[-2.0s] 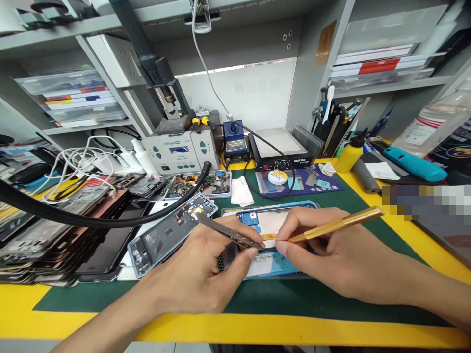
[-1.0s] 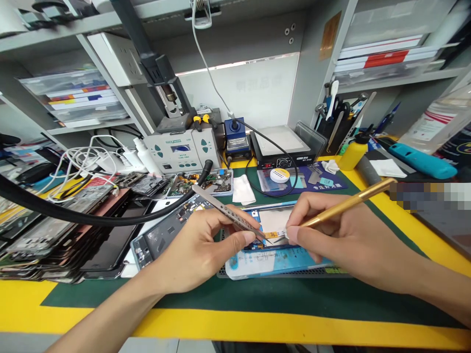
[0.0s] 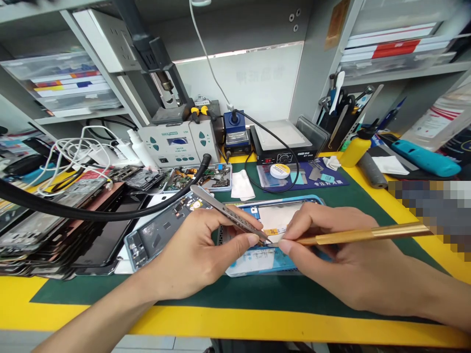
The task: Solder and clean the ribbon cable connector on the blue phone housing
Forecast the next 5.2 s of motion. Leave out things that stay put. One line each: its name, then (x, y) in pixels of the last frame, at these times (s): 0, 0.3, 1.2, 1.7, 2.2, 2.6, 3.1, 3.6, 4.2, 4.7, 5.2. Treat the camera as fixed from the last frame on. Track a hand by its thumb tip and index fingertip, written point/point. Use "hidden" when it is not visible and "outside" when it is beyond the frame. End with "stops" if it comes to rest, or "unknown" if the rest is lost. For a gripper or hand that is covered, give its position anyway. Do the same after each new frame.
gold-handled precision knife: (353, 235) (353, 236) (348, 233) (349, 233) (354, 237) (361, 243) (346, 220) (347, 231) (353, 240) (355, 233) (346, 228)
left hand: (259, 237)/(266, 238) (259, 237)/(265, 238) (258, 236)/(264, 238) (258, 236)/(263, 237) (257, 236)/(264, 236) (256, 235)/(263, 236) (253, 234)/(261, 241) (250, 235)/(259, 241) (249, 235)/(260, 239) (254, 237)/(259, 239) (255, 237)/(261, 239)
right hand: (287, 241)/(296, 255) (288, 241)/(297, 255) (286, 240)/(294, 253) (286, 238)/(293, 252) (286, 239)/(292, 252) (287, 240)/(289, 252) (284, 229)/(296, 244) (282, 239)/(294, 255) (286, 240)/(293, 256) (282, 238)/(290, 252) (283, 240)/(294, 254)

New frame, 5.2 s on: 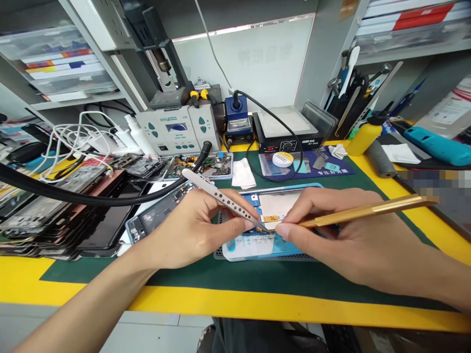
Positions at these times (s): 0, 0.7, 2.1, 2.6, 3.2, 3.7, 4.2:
perforated steel tweezers: (225, 200) (226, 199) (226, 197) (224, 194) (233, 207) stops
gold-handled precision knife: (352, 214) (350, 212) (353, 210) (359, 214) (359, 206) (343, 206) (339, 205)
left hand: (255, 222)/(261, 224) (255, 219)/(261, 224) (256, 221)/(259, 218) (254, 221)/(258, 216) (255, 228)/(259, 217) (258, 230)/(259, 221) (261, 235)/(262, 224)
right hand: (284, 226)/(295, 239) (284, 225)/(296, 240) (280, 221)/(292, 235) (281, 224)/(289, 236) (281, 227)/(286, 235) (278, 232)/(286, 239) (276, 240)/(286, 241)

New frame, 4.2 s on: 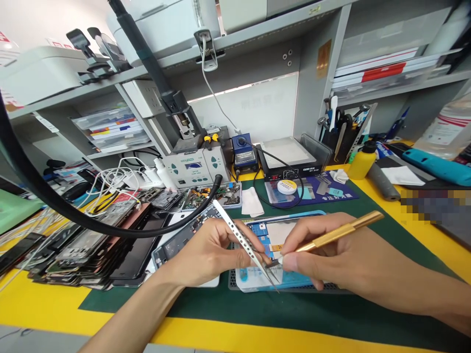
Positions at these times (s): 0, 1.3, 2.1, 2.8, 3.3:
left hand: (267, 264)/(268, 254) (267, 264)/(267, 253) (267, 262)/(266, 252) (268, 268)/(262, 250) (263, 255)/(260, 243)
right hand: (280, 268)/(289, 270) (286, 274)/(296, 277) (290, 285)/(297, 275) (286, 268)/(296, 261) (286, 270)/(296, 263)

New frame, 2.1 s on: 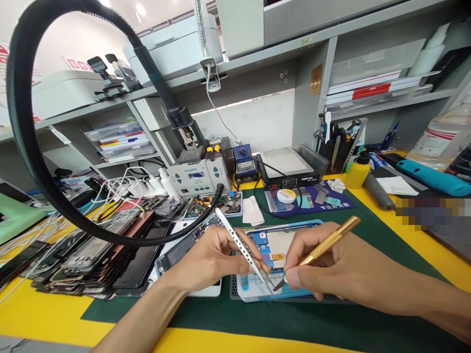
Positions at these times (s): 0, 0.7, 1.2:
gold-handled precision knife: (320, 251) (323, 240) (322, 243)
left hand: (266, 269)/(265, 260) (267, 275)/(262, 258) (262, 262)/(260, 251)
right hand: (288, 292)/(295, 282) (284, 276)/(294, 269) (284, 277)/(294, 271)

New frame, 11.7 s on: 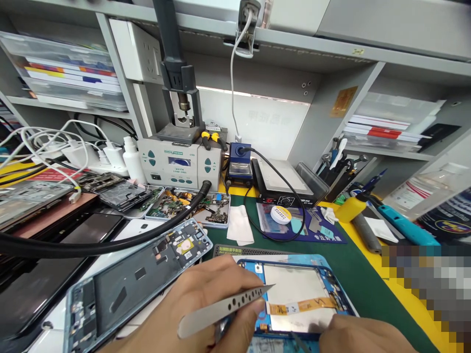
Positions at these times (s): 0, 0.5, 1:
perforated steel tweezers: (230, 305) (230, 305) (226, 283)

